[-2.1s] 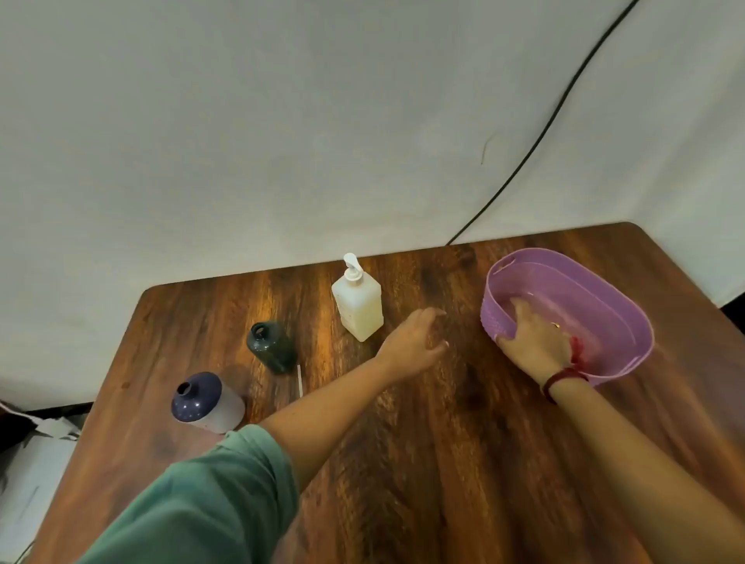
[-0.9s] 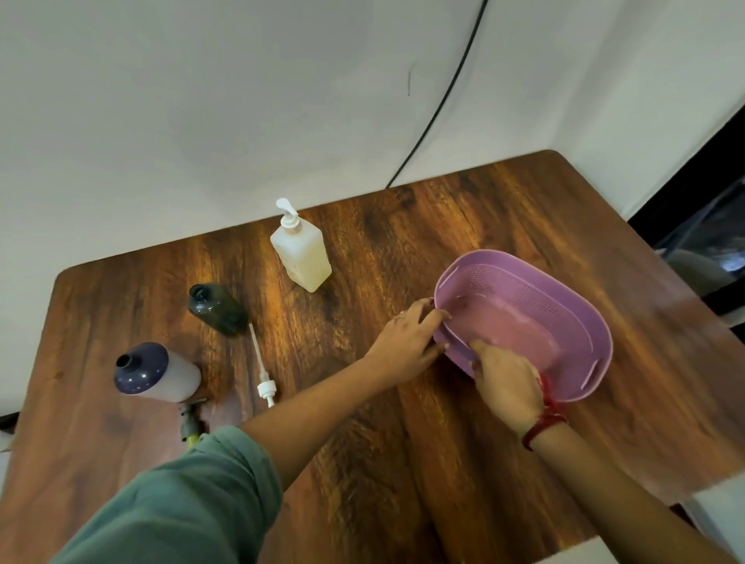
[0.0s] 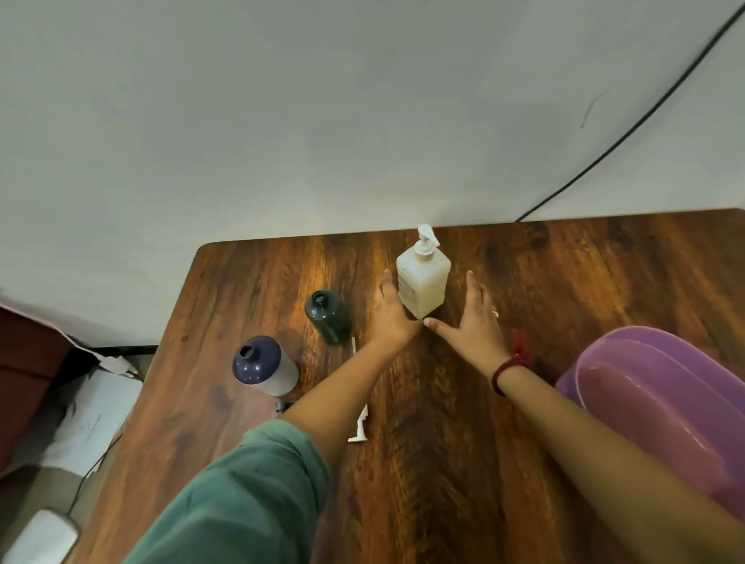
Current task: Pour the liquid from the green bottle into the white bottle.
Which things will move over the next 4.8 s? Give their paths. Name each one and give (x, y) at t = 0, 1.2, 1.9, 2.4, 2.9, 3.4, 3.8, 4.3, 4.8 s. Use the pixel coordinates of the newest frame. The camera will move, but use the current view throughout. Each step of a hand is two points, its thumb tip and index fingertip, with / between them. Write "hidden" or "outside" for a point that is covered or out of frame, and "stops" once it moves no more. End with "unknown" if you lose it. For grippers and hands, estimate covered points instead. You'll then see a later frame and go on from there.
white pump bottle: (423, 278) (444, 344) (444, 348) (461, 397) (485, 506) outside outside outside outside
dark green bottle: (328, 315) (328, 318) (356, 332) (398, 397) (416, 441) (424, 531) (427, 560) (421, 563) (434, 548)
left hand: (430, 313)/(386, 270) (363, 336)/(306, 317) (378, 346)/(340, 324) (422, 429)/(382, 394) (442, 495)/(403, 451) outside/(412, 556) outside outside outside
right hand: (425, 319)/(469, 270) (427, 366)/(469, 324) (431, 365)/(466, 321) (445, 411)/(481, 358) (455, 499)/(504, 429) outside/(533, 534) outside outside/(512, 559) outside

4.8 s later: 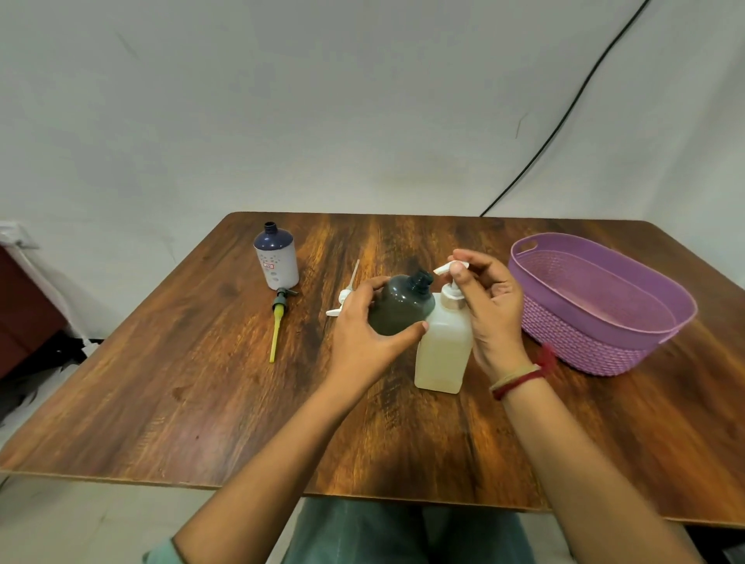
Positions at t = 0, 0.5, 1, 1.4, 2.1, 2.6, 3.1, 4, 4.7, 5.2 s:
dark green bottle: (399, 306) (400, 316) (405, 315) (409, 323) (405, 291) (400, 289) stops
left hand: (429, 323)/(398, 280) (418, 316)/(409, 277) (415, 310)/(418, 283) (405, 330)/(421, 294) (417, 318)/(414, 253) (409, 317)/(409, 250) (411, 317)/(411, 249) (409, 316)/(413, 251) (406, 316)/(413, 252) (404, 311)/(413, 249)
right hand: (452, 268)/(454, 255) (454, 265)/(453, 262) (458, 262)/(453, 257) (473, 261)/(458, 250) (450, 273)/(452, 243) (439, 243)/(429, 240) (481, 240)/(437, 245) (449, 252)/(426, 265) (450, 259)/(427, 257) (450, 256)/(424, 257)

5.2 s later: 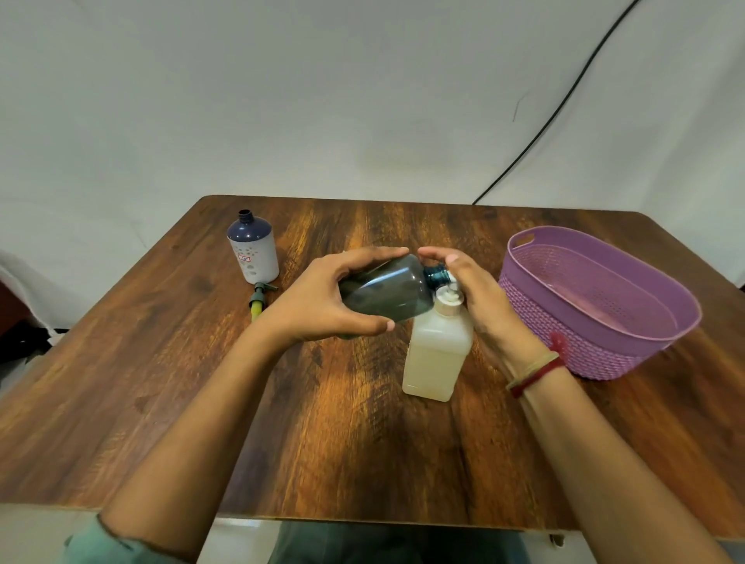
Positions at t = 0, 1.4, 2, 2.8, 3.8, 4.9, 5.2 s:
dark green bottle: (387, 291) (384, 284) (383, 285) (382, 287) (373, 279) (378, 283) (380, 289)
left hand: (394, 321)/(405, 248) (354, 267)/(370, 268) (344, 257)/(373, 267) (343, 254)/(367, 276) (332, 229)/(361, 264) (336, 244)/(355, 272) (337, 256)/(361, 276)
right hand: (446, 256)/(417, 256) (448, 244)/(420, 261) (449, 246)/(424, 271) (448, 253)/(425, 238) (413, 257)/(411, 276) (410, 262)/(397, 275) (418, 252)/(399, 266)

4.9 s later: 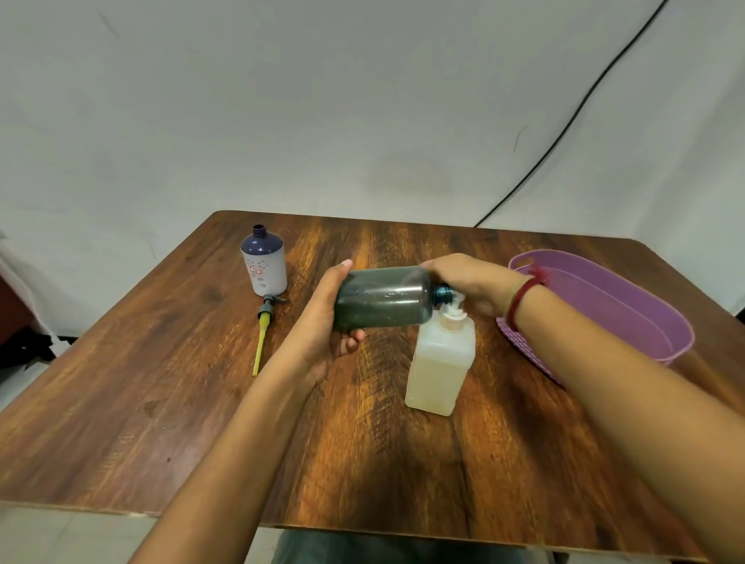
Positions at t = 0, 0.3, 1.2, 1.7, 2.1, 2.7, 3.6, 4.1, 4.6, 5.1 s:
dark green bottle: (387, 297) (388, 302) (390, 300) (391, 299) (390, 305) stops
left hand: (349, 259)/(366, 285) (349, 269)/(370, 290) (349, 271)/(372, 291) (349, 266)/(371, 287) (343, 273)/(372, 297) (345, 284)/(371, 309) (347, 292)/(370, 304) (347, 293)/(367, 300) stops
right hand: (416, 278)/(403, 290) (424, 269)/(405, 282) (417, 251)/(397, 268) (417, 267)/(395, 276) (417, 268)/(400, 284) (423, 273)/(405, 290) (417, 274)/(400, 290) (426, 277)/(404, 292) (413, 248)/(397, 267) (437, 260)/(428, 269)

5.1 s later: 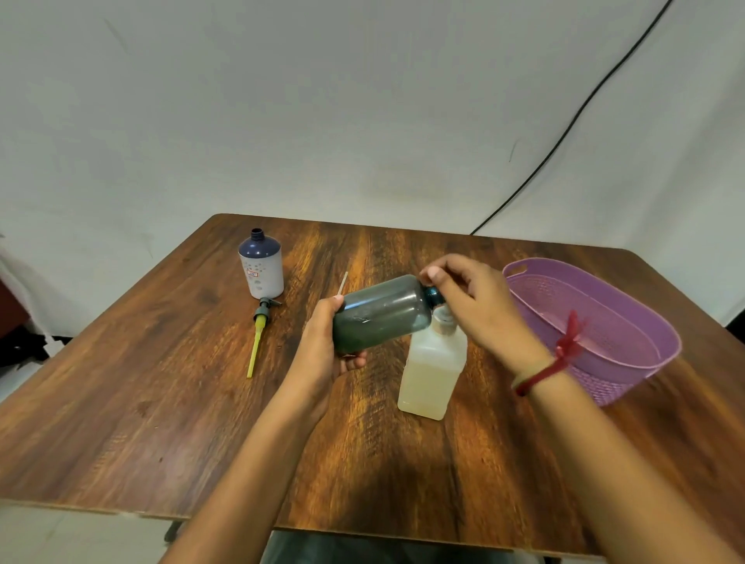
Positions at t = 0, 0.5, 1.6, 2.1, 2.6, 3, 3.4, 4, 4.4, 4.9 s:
right hand: (430, 265)/(421, 274) (444, 264)/(421, 287) (444, 276)/(443, 248) (442, 275)/(443, 245) (443, 272)/(433, 252) (444, 278)/(431, 257) (449, 260)/(413, 279) (443, 272)/(428, 260) (449, 267)/(432, 259) (448, 275)/(435, 257)

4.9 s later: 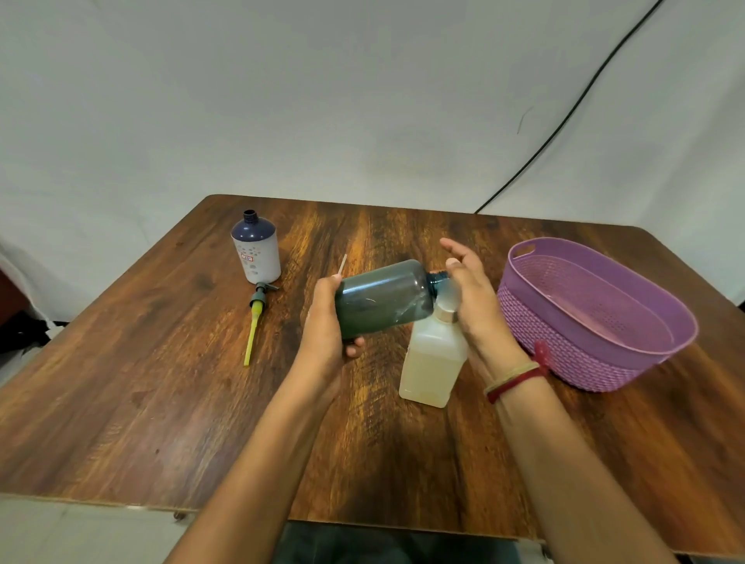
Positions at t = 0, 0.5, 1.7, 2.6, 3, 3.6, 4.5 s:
right hand: (452, 260)/(438, 240) (452, 257)/(455, 229) (442, 253)/(434, 236) (447, 250)/(417, 250) (442, 251)/(424, 242) (422, 235)/(405, 250) (438, 257)/(422, 235)

